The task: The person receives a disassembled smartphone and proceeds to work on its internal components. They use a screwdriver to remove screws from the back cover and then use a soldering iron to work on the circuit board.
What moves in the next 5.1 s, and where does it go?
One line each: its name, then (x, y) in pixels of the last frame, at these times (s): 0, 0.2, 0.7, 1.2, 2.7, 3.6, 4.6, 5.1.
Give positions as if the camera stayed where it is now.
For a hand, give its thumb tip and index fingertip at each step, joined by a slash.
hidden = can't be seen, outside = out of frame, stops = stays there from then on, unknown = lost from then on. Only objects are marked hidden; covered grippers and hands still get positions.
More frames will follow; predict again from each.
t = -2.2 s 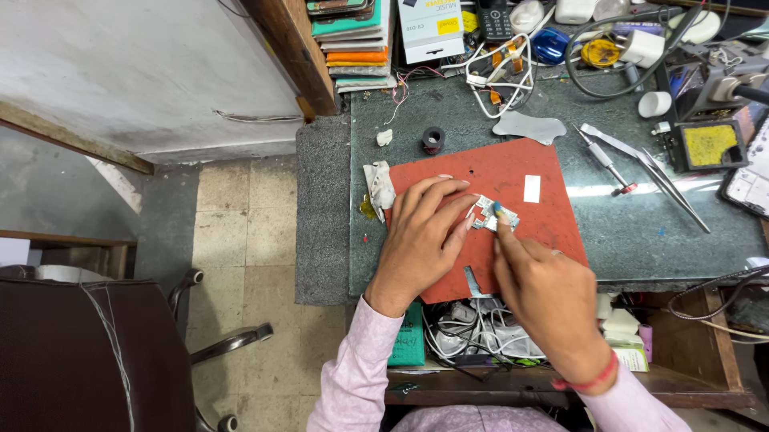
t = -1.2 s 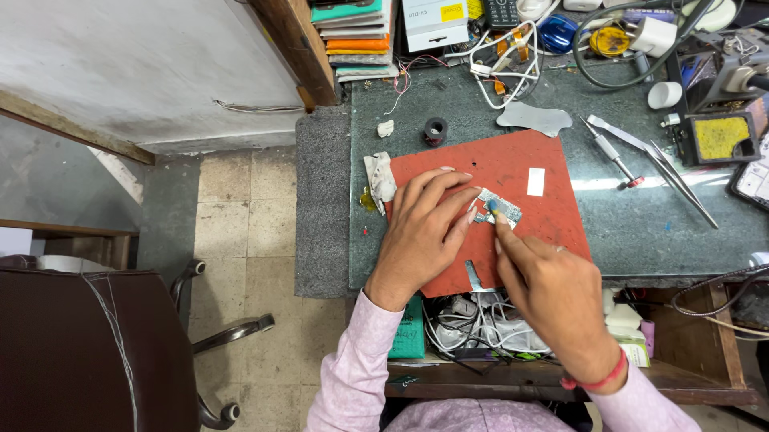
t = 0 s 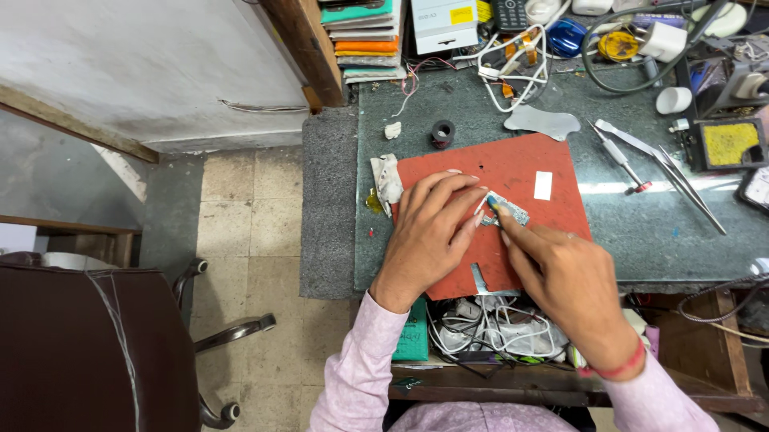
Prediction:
small circuit board: (503, 211) (504, 209) (505, 209) (503, 210) (504, 173) (621, 103) stops
blue and green toothbrush: (508, 220) (503, 213) (508, 219) (511, 228) (683, 142) stops
small rectangular metal shield: (543, 185) (543, 185) (543, 185) (543, 185) (541, 185) (620, 161) (634, 157) (642, 154)
left hand: (477, 218)/(482, 189) (478, 217)/(482, 186) (477, 219)/(484, 185) (476, 218)/(482, 187) (502, 199)/(488, 149) (602, 183)/(610, 138) (491, 324)/(496, 308) (461, 246)/(514, 284)
right hand: (509, 242)/(501, 212) (509, 240)/(498, 209) (511, 248)/(501, 213) (512, 255)/(504, 226) (542, 202)/(553, 165) (623, 164)/(645, 155) (623, 177)/(613, 174) (582, 271)/(570, 213)

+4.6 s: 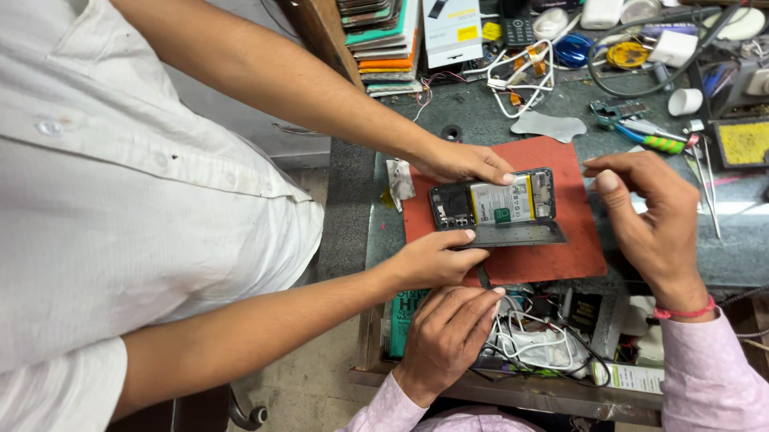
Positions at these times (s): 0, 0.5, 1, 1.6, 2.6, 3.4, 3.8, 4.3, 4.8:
opened smartphone with exposed battery: (493, 200) (493, 200) (493, 200) (493, 196) (472, 186) (535, 174) (563, 231) (556, 224) (557, 224)
dark grey phone back cover: (511, 235) (511, 235) (506, 248) (504, 245) (561, 145) (567, 133) stops
left hand: (486, 310)/(489, 294) (463, 244)/(513, 279) (474, 247)/(466, 216) (486, 218)/(476, 169) (465, 163)/(486, 150) (456, 170)/(510, 154) (521, 196)/(590, 223) (523, 198)/(576, 212) (521, 197)/(578, 213)
right hand: (599, 170)/(593, 169) (566, 258)/(556, 206) (539, 270)/(532, 216) (531, 273)/(536, 216) (609, 167)/(628, 141) (591, 187)/(605, 155) (590, 188)/(619, 143) (593, 183)/(582, 166) (594, 186)/(584, 169)

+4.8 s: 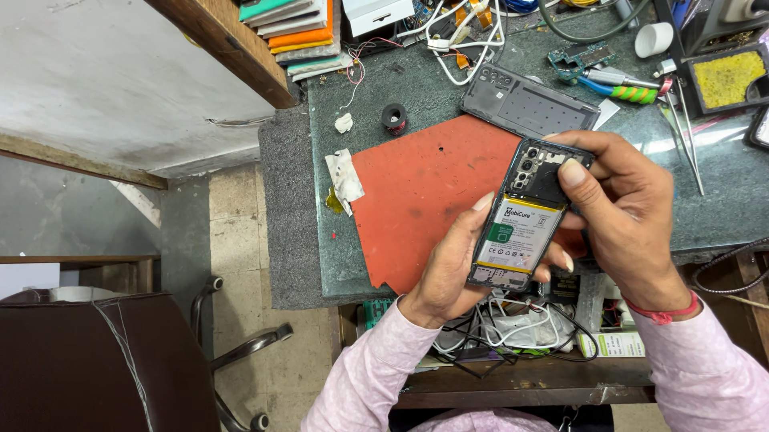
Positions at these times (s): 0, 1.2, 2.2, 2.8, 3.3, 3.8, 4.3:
opened smartphone with exposed battery: (529, 215) (513, 207) (477, 215) (470, 219) (471, 219) (470, 224) (469, 216)
metal tweezers: (687, 138) (687, 138) (681, 126) (693, 166) (705, 170) (746, 198) (631, 209)
left hand: (484, 190)/(552, 200) (473, 182)/(542, 183) (461, 219)/(451, 186) (456, 210)/(453, 184) (454, 212)/(452, 185) (440, 217)/(454, 195) (469, 251)/(438, 195)
right hand: (568, 168)/(555, 146) (561, 159)/(547, 136) (693, 159)/(713, 171) (707, 186)/(704, 192) (725, 187)/(727, 194) outside/(767, 229) (614, 214)/(620, 208)

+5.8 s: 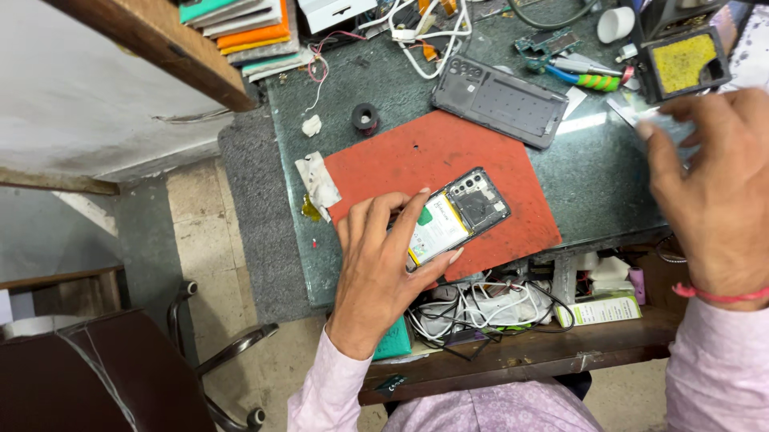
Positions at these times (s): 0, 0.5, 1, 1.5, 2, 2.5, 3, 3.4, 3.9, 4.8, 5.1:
small circuit board: (544, 47) (544, 47) (544, 47) (544, 47) (576, 60) (553, 49) stops
opened smartphone with exposed battery: (447, 221) (440, 232) (440, 232) (440, 232) (440, 232) (435, 221) stops
dark grey phone back cover: (500, 102) (500, 102) (510, 103) (448, 144) (448, 139) (441, 134) stops
metal tweezers: (634, 124) (635, 137) (636, 151) stops
precision screwdriver with red cap: (585, 68) (583, 74) (629, 47) (631, 90) (628, 32) (609, 74) (532, 134) (491, 149) (475, 155) (490, 153) (487, 153)
left hand: (453, 259)/(425, 193) (439, 244)/(422, 186) (470, 134)/(472, 119) (421, 191)/(428, 167) (449, 185)/(438, 160) (435, 253)/(406, 196) (445, 257)/(414, 186) (443, 254)/(412, 182) (441, 254)/(412, 182) (442, 256)/(413, 186) (427, 218)/(407, 155)
right hand: (646, 131)/(666, 123) (600, 92)/(598, 73) (661, 91)/(666, 83) (647, 111)/(655, 104) (641, 49)/(656, 48) (615, 61)/(627, 65) (524, 140)/(535, 86) (491, 154)/(487, 109) (458, 164)/(464, 132) (474, 149)/(464, 129) (473, 156)/(464, 125)

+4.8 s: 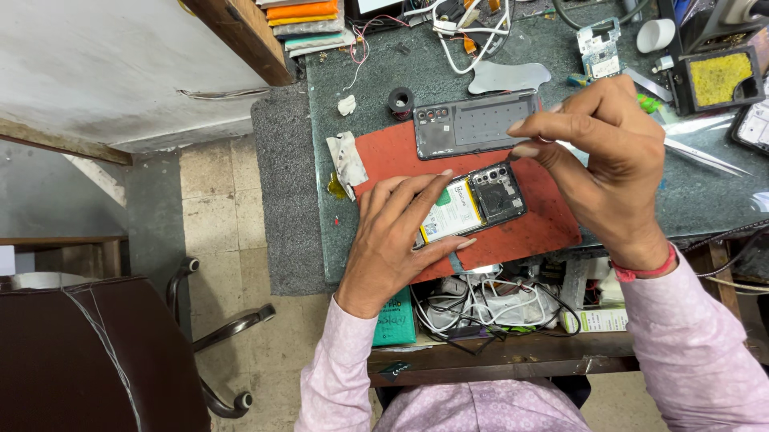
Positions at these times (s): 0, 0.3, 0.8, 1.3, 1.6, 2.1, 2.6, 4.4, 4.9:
dark grey phone back cover: (477, 125) (477, 125) (478, 128) (471, 137) (469, 133) (469, 136) (469, 135) (463, 135) hidden
precision screwdriver with red cap: (533, 144) (532, 144) (545, 136) (527, 141) (520, 143) (534, 140) (532, 146) (487, 158) hidden
left hand: (469, 246)/(448, 172) (458, 206)/(447, 139) (470, 169)/(466, 92) (477, 176)/(475, 136) (492, 174)/(494, 156) (488, 170)/(487, 155) (479, 166)/(483, 148) (473, 178)/(479, 158) unknown
right hand: (518, 138)/(514, 115) (518, 144)/(516, 111) (542, 138)/(531, 102) (535, 151)/(519, 114) (530, 157)/(515, 119) (548, 137)/(554, 75) (537, 156)/(533, 100) (501, 162)/(479, 129) (403, 173)/(363, 147)

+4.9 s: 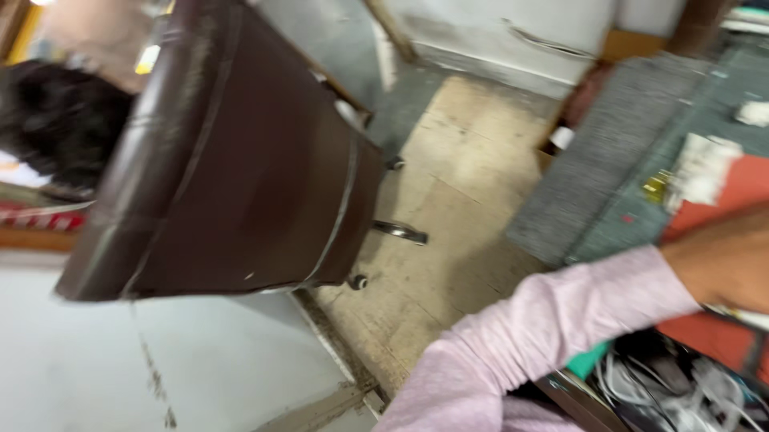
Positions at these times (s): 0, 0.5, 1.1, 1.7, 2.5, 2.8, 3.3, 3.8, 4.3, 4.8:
small circuit board: outside outside outside outside outside outside outside outside outside (758, 128)
dark grey phone back cover: hidden hidden (759, 196) (760, 196) outside outside outside outside outside outside
right hand: (678, 198)/(672, 151) (665, 212)/(656, 160) outside outside outside outside outside outside outside outside

